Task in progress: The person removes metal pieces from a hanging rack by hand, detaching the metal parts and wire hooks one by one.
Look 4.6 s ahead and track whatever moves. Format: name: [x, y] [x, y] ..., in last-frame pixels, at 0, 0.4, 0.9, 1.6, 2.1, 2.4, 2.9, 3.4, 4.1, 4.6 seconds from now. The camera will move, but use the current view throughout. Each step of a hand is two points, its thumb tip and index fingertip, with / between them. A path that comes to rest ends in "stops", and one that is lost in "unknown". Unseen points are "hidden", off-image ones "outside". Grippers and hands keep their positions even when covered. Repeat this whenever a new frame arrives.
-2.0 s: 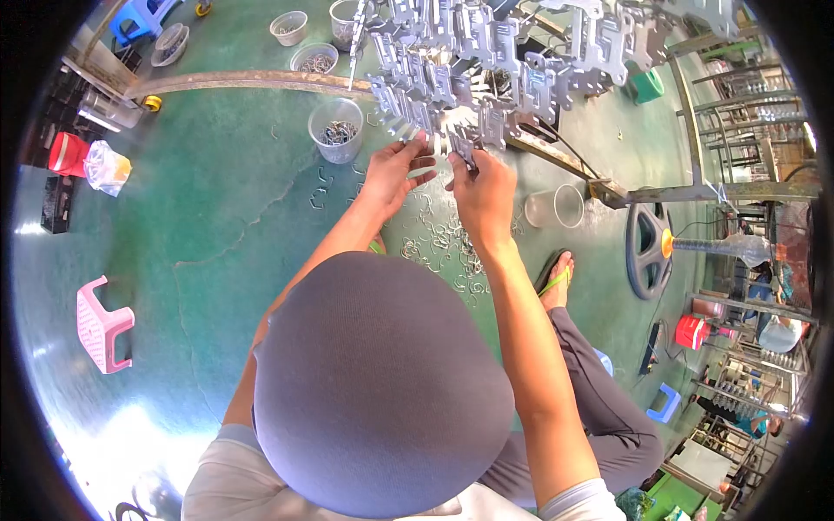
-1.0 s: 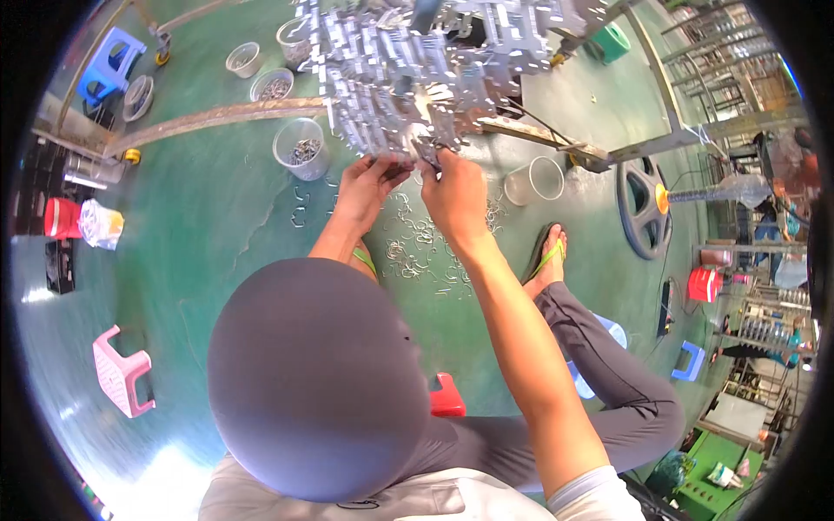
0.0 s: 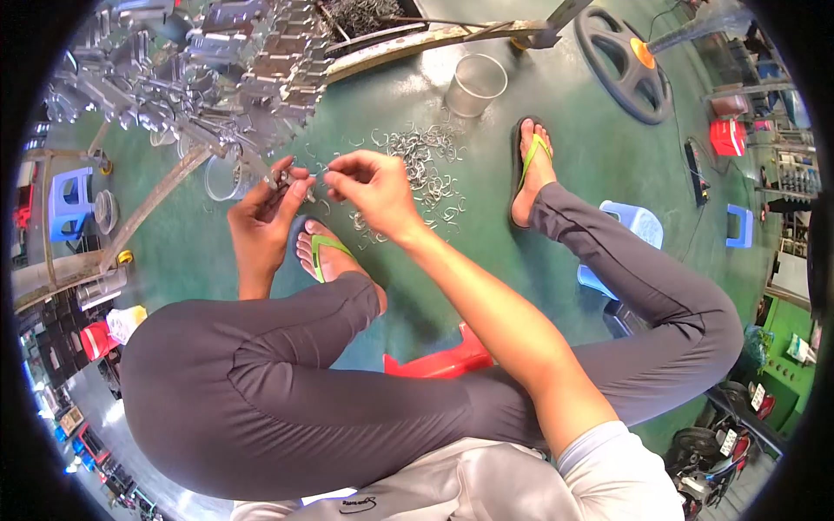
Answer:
small bunch of flat metal brackets: [283, 180] [281, 178] [280, 181] [284, 181] [292, 191] [292, 200] [290, 201] [290, 201] hidden hidden
small wire hook: hidden hidden hidden hidden [461, 137] [329, 63] hidden hidden hidden hidden
left hand: [300, 186]/[291, 160] [297, 185]/[289, 159] [296, 186]/[288, 159] [299, 190]/[292, 160] [304, 207]/[309, 169] [306, 219]/[316, 177] [307, 227]/[320, 179] [306, 228]/[318, 183] unknown
right hand: [331, 187]/[332, 181] [411, 239]/[413, 234] [469, 147]/[466, 145] [442, 158]/[455, 157] [453, 135]/[460, 130] [342, 61]/[336, 53] unknown

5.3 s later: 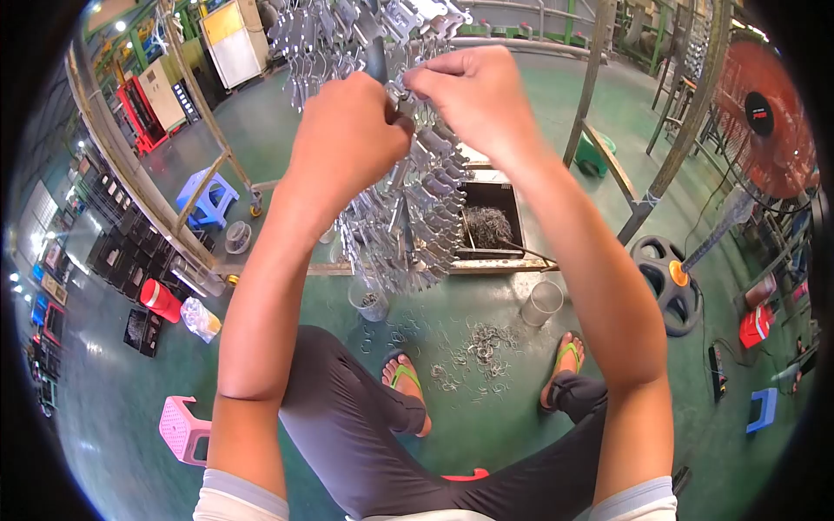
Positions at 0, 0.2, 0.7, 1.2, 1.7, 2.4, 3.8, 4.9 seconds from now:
small wire hook: hidden hidden hidden [498, 210] [418, 112] [427, 108] [420, 45] hidden
left hand: [402, 121]/[381, 126] [418, 140]/[399, 139] [372, 203]/[354, 197] [395, 137]/[372, 142] [412, 148]/[395, 152] [411, 133]/[400, 123] [383, 43]/outside unknown
right hand: [416, 80]/[422, 87] [464, 113]/[481, 121] [451, 357]/[454, 356] [503, 213]/[502, 209] [432, 114]/[429, 111] [434, 104]/[433, 99] [437, 50]/[429, 50] unknown

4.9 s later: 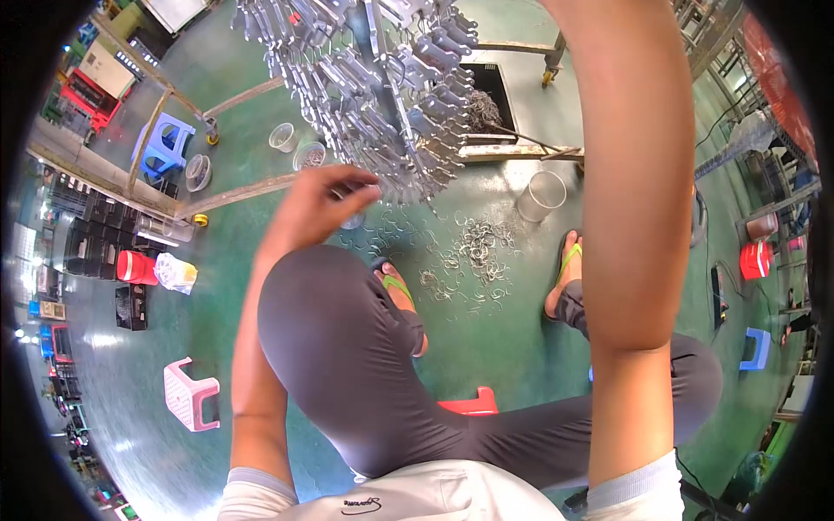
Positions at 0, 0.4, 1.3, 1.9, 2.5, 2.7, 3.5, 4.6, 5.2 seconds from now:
small bunch of flat metal brackets: hidden hidden hidden [381, 193] [385, 193] [386, 191] [402, 217] hidden hidden

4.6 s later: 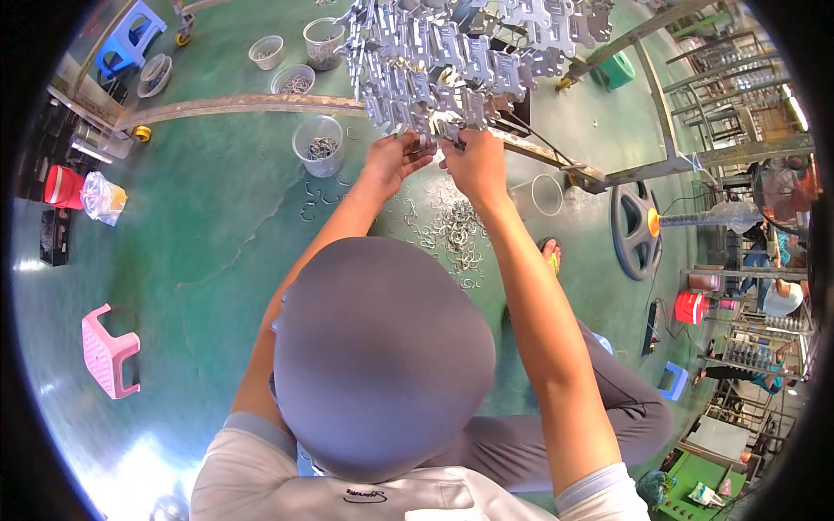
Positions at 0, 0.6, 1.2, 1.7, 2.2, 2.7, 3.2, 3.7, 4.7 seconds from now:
left hand: [409, 135]/[419, 137] [414, 152]/[423, 139] [412, 152]/[430, 153] [418, 148]/[431, 152] [418, 149]/[431, 154] [409, 155]/[417, 156] [412, 172]/[408, 172] [453, 178]/[448, 166] [428, 167]/[422, 159]
right hand: [443, 141]/[452, 149] [442, 156]/[454, 159] [457, 156]/[463, 165] [458, 160]/[459, 169] [458, 161]/[464, 165] [446, 168]/[460, 162] [430, 166]/[438, 167] [432, 242]/[443, 226] [538, 281]/[536, 259]

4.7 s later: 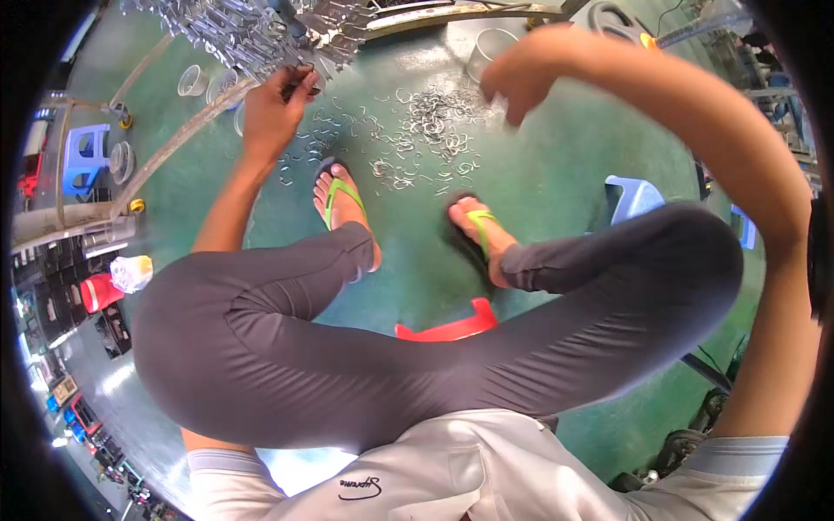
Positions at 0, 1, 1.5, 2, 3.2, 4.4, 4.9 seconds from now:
small bunch of flat metal brackets: [294, 81] hidden hidden [293, 92] [311, 100] [273, 82] [270, 89]
small wire hook: hidden hidden hidden hidden hidden [338, 124] [328, 79]
left hand: [313, 78]/[311, 75] [296, 88]/[285, 89] [306, 93]/[292, 94] [322, 87]/[314, 87] [339, 105]/[330, 90] [318, 69]/[320, 76] [304, 68]/[322, 72]
right hand: [508, 126]/[498, 106] [515, 125]/[512, 115] [488, 154]/[489, 150] [470, 165]/[475, 161] [415, 111]/[414, 107] [344, 119]/[346, 113] [334, 87]/[336, 75]

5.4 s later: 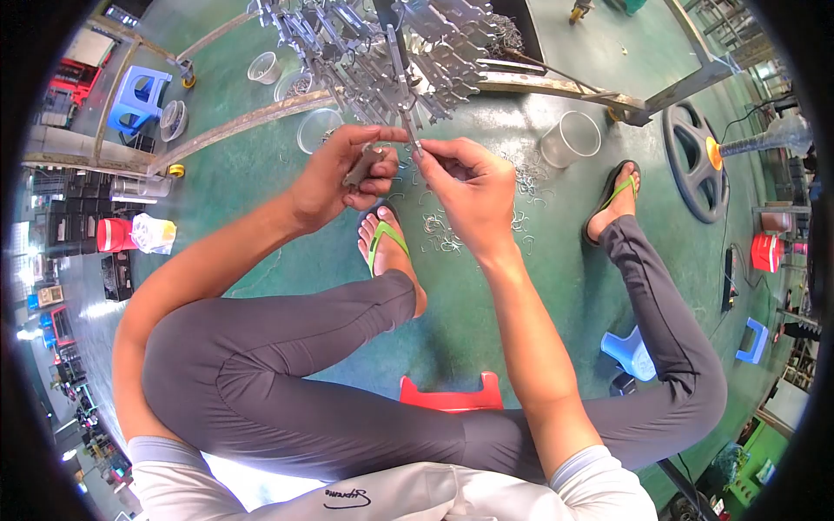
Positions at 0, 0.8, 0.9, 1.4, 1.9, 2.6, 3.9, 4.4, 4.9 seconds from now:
small bunch of flat metal brackets: [362, 167] [396, 185] [396, 189] [397, 153] [382, 120] [384, 121] [390, 123] [392, 123] [378, 134]
small wire hook: hidden hidden hidden hidden hidden hidden hidden [484, 166] [421, 143]
left hand: [385, 130]/[412, 144] [403, 154]/[423, 152] [406, 156]/[423, 152] [407, 170]/[414, 144] [404, 129]/[401, 115] [399, 132]/[394, 115] [406, 139]/[400, 124] stops
right hand: [422, 158]/[424, 148] [430, 156]/[430, 153] [430, 155]/[429, 152] [428, 152]/[428, 140] [515, 170]/[520, 165] [543, 206]/[548, 193] [521, 204]/[528, 201] [492, 171]/[497, 165] [427, 153]/[430, 144]

